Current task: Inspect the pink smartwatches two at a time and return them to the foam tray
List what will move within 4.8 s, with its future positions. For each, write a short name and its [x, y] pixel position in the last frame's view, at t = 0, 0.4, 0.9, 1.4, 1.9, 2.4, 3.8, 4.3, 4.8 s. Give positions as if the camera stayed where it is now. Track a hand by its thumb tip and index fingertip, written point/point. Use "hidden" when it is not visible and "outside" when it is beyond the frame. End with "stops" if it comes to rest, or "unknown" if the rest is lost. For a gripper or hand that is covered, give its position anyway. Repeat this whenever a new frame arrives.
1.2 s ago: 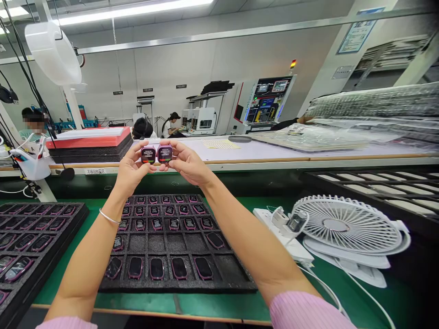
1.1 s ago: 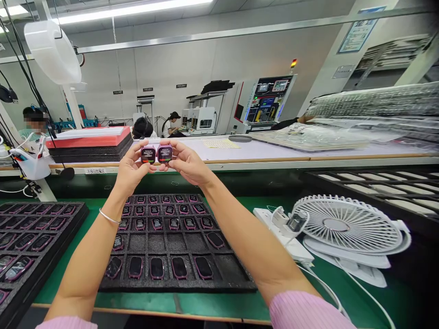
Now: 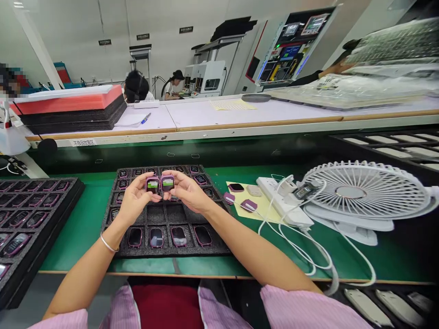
pink smartwatch: [153, 186] [156, 190] [155, 188] [146, 116] [145, 99] [149, 157] [153, 185] [144, 193] [130, 205]
pink smartwatch: [167, 185] [170, 188] [170, 187] [166, 113] [169, 100] [167, 155] [168, 184] [176, 193] [189, 206]
left hand: [155, 192]/[153, 174] [156, 191]/[156, 179] [154, 192]/[155, 178] [151, 129]/[146, 102] [157, 116]/[146, 83] [157, 167]/[149, 144] [156, 188]/[154, 175] unknown
right hand: [168, 192]/[163, 175] [167, 190]/[165, 180] [167, 192]/[165, 179] [167, 122]/[160, 102] [170, 115]/[164, 84] [169, 168]/[163, 144] [167, 189]/[164, 176] unknown

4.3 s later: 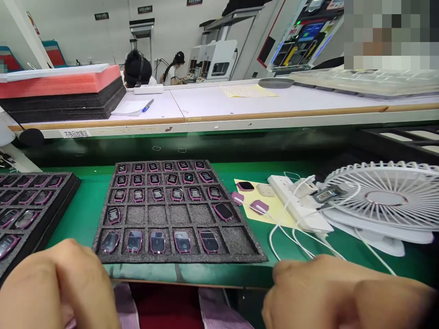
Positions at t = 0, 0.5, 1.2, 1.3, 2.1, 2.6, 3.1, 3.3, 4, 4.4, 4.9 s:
pink smartwatch: [143, 201] [123, 225] [135, 214] [135, 215] [133, 218] [133, 218] [133, 218] hidden hidden hidden hidden
pink smartwatch: [182, 197] [200, 218] [162, 208] [162, 211] [157, 214] stops
pink smartwatch: [110, 241] [110, 241] [110, 241] [110, 241] [111, 242] [137, 196] [146, 177] [150, 183] stops
pink smartwatch: [223, 211] [223, 211] [223, 211] [223, 211] [223, 210] [192, 188] [163, 181] [163, 186] [165, 184] stops

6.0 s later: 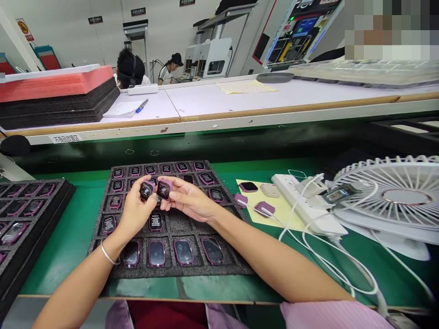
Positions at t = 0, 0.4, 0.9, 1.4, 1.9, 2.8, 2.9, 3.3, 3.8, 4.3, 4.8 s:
left hand: [155, 193]/[151, 177] [156, 193]/[151, 177] [155, 193]/[151, 177] [157, 192]/[152, 177] [148, 181]/[149, 176] [154, 190]/[147, 176] [153, 190]/[147, 176] [154, 191]/[149, 175] stops
right hand: [169, 194]/[159, 180] [169, 195]/[159, 179] [169, 195]/[159, 180] [170, 194]/[160, 179] [169, 183]/[163, 177] [168, 187]/[160, 177] [167, 190]/[159, 176] [170, 193]/[161, 178] stops

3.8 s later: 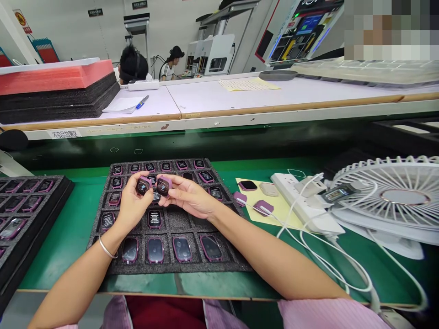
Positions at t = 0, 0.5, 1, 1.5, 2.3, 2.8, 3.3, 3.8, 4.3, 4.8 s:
pink smartwatch: [143, 186] [144, 187] [145, 187] [145, 187] [146, 187] [146, 187] [146, 184] [151, 185] stops

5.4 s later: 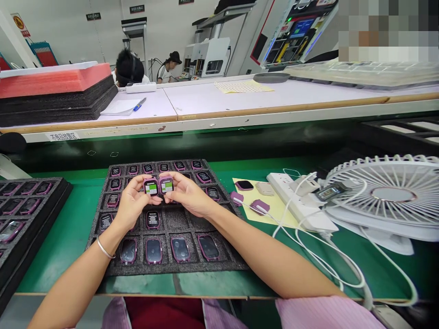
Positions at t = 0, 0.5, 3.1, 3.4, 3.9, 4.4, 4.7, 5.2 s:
pink smartwatch: [151, 187] [152, 191] [67, 236] [143, 163] [153, 165] [155, 169] [155, 168] [153, 164]
pink smartwatch: [167, 186] [168, 187] outside [175, 165] [174, 165] [173, 168] [173, 168] [174, 163]
left hand: [155, 194]/[150, 178] [151, 190]/[152, 181] [92, 267]/[88, 179] [157, 173]/[146, 148] [152, 163]/[152, 152] [152, 162]/[155, 158] [152, 165]/[155, 158] [156, 173]/[153, 152]

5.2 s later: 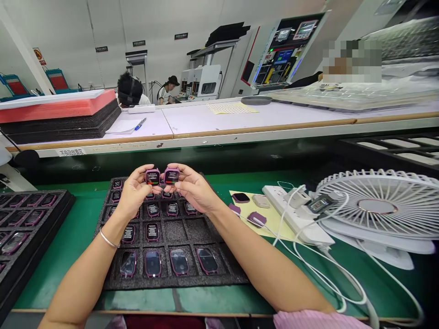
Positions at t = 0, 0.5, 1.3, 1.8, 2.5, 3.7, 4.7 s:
pink smartwatch: [153, 177] [153, 176] [152, 176] [152, 177] [157, 178] [141, 119] [146, 178]
pink smartwatch: [171, 176] [173, 175] [171, 177] [170, 177] [175, 177] [167, 116] [166, 177]
left hand: [155, 186]/[153, 167] [156, 185]/[153, 166] [158, 185]/[152, 166] [158, 186]/[152, 167] [157, 183]/[156, 169] [148, 133]/[140, 100] [154, 187]/[147, 163]
right hand: [173, 185]/[168, 167] [173, 183]/[169, 165] [171, 186]/[167, 168] [170, 187]/[166, 167] [172, 182]/[170, 169] [172, 101]/[163, 103] [167, 187]/[160, 164]

